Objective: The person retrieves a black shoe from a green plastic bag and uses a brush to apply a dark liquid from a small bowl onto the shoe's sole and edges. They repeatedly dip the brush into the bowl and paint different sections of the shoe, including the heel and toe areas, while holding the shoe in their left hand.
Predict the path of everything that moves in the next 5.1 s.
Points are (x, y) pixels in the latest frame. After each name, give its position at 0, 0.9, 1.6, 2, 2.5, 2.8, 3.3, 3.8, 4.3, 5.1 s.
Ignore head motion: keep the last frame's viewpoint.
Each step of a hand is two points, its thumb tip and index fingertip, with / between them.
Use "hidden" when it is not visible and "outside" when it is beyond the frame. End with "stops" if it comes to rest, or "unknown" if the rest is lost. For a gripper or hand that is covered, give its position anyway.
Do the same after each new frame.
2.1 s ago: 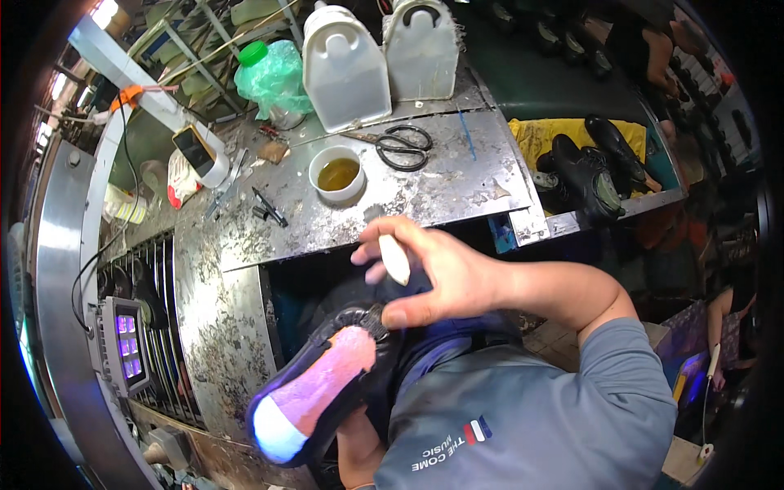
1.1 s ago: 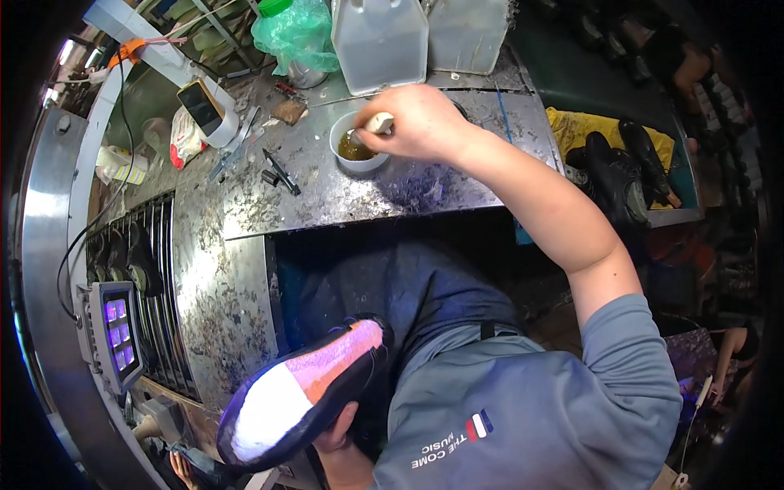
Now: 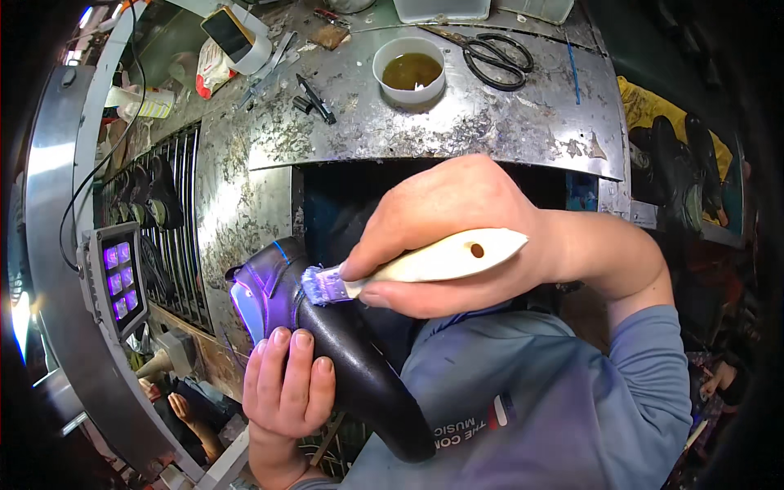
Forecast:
black leather shoe: (333, 345) (323, 346) (324, 334) (320, 331) (317, 333) (321, 332) (329, 343) (326, 351) (333, 336) (324, 332)
brush with cream handle: (410, 266) (434, 302) (459, 327) (451, 335) (414, 337) (383, 321) (361, 314) (365, 315) (364, 298) (478, 51)
left hand: (315, 366)/(320, 356) (296, 342)/(295, 328) (304, 337)/(273, 297) (320, 342)/(275, 297) (349, 361)/(312, 316) (365, 383)/(330, 333) (353, 390)/(348, 335) (322, 378)/(340, 325) (325, 354)/(341, 311) (306, 334)/(331, 310)
right hand: (377, 295)/(369, 270) (402, 333)/(388, 327) (417, 345)/(402, 343) (398, 344)/(384, 341) (353, 335)/(333, 333) (331, 325)/(307, 322) (326, 328)/(304, 323) (344, 333)/(333, 324) (363, 314)/(344, 299) (478, 57)/(461, 41)

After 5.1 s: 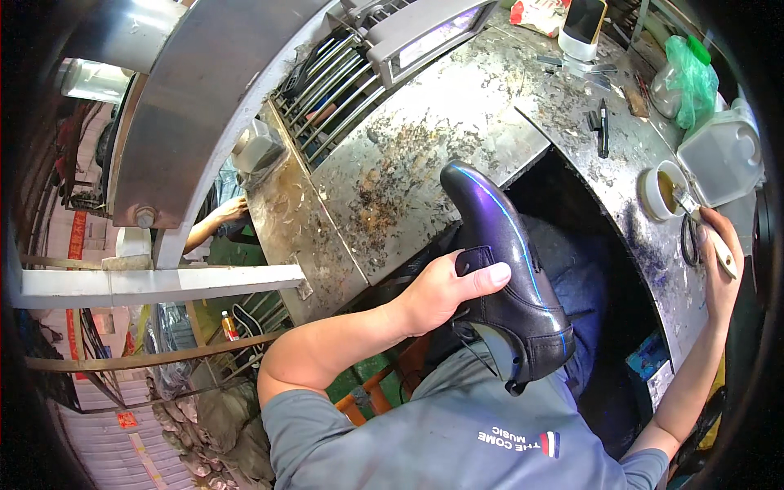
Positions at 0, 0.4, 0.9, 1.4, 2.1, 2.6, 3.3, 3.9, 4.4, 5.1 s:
black leather shoe: (508, 279) (495, 290) (493, 290) (508, 286) (499, 291) (518, 301) (495, 287) (474, 284) (469, 286) (475, 288)
brush with cream handle: (707, 230) (711, 222) (677, 197) (704, 211) (711, 220) (627, 284) (604, 329) (624, 349) (657, 373) (726, 258)
left hand: (506, 268)/(522, 269) (478, 268)/(492, 256) (477, 272)/(488, 259) (497, 271)/(510, 259) (485, 277)/(495, 260) (521, 297)/(517, 274) (495, 283)/(494, 264) (448, 256)/(478, 256) (441, 247)/(480, 248) (464, 263)/(518, 290)
right hand: (705, 233)/(706, 215) (706, 222)/(710, 208) (668, 197)/(670, 189) (697, 205)/(700, 193) (702, 215)/(704, 196) (608, 289)/(612, 271) (593, 330)/(599, 317) (614, 348)/(626, 334) (640, 352)/(665, 344) (714, 242)/(721, 226)

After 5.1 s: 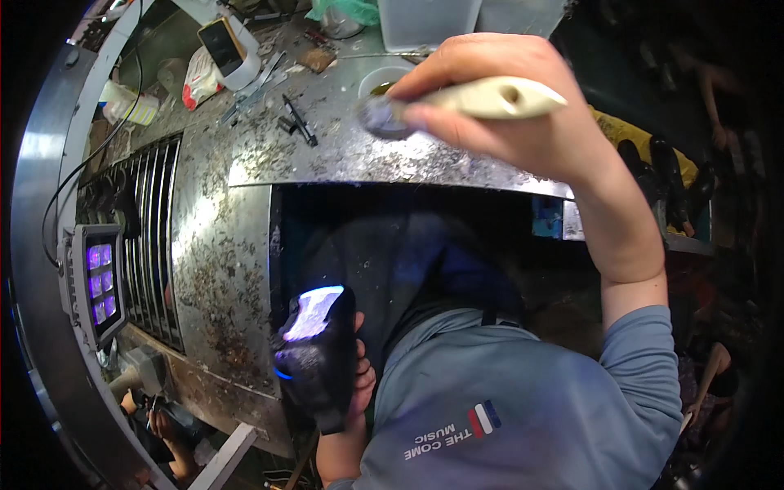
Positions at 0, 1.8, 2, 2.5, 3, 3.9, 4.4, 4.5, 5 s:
black leather shoe: (318, 353) (300, 374) (300, 378) (299, 380) (298, 373) (249, 333) (142, 246) (144, 228) (146, 211)
brush with cream handle: (459, 104) (359, 329) (363, 326) (371, 316) (381, 317) (397, 213) (407, 187) (404, 179) (373, 170)
left hand: (292, 346)/(354, 316) (338, 339)/(346, 346) (343, 342)/(349, 351) (353, 351)/(348, 370) (346, 363)/(347, 380) (244, 347)/(249, 319) (136, 248)/(119, 263) (137, 228)/(121, 243) (138, 210)/(118, 221)
right hand: (417, 118)/(410, 90) (322, 342)/(321, 324) (326, 340)/(326, 327) (340, 346)/(325, 338) (346, 342)/(329, 337) (400, 239)/(376, 215) (412, 208)/(395, 185) (407, 199)/(394, 176) (371, 192)/(360, 170)

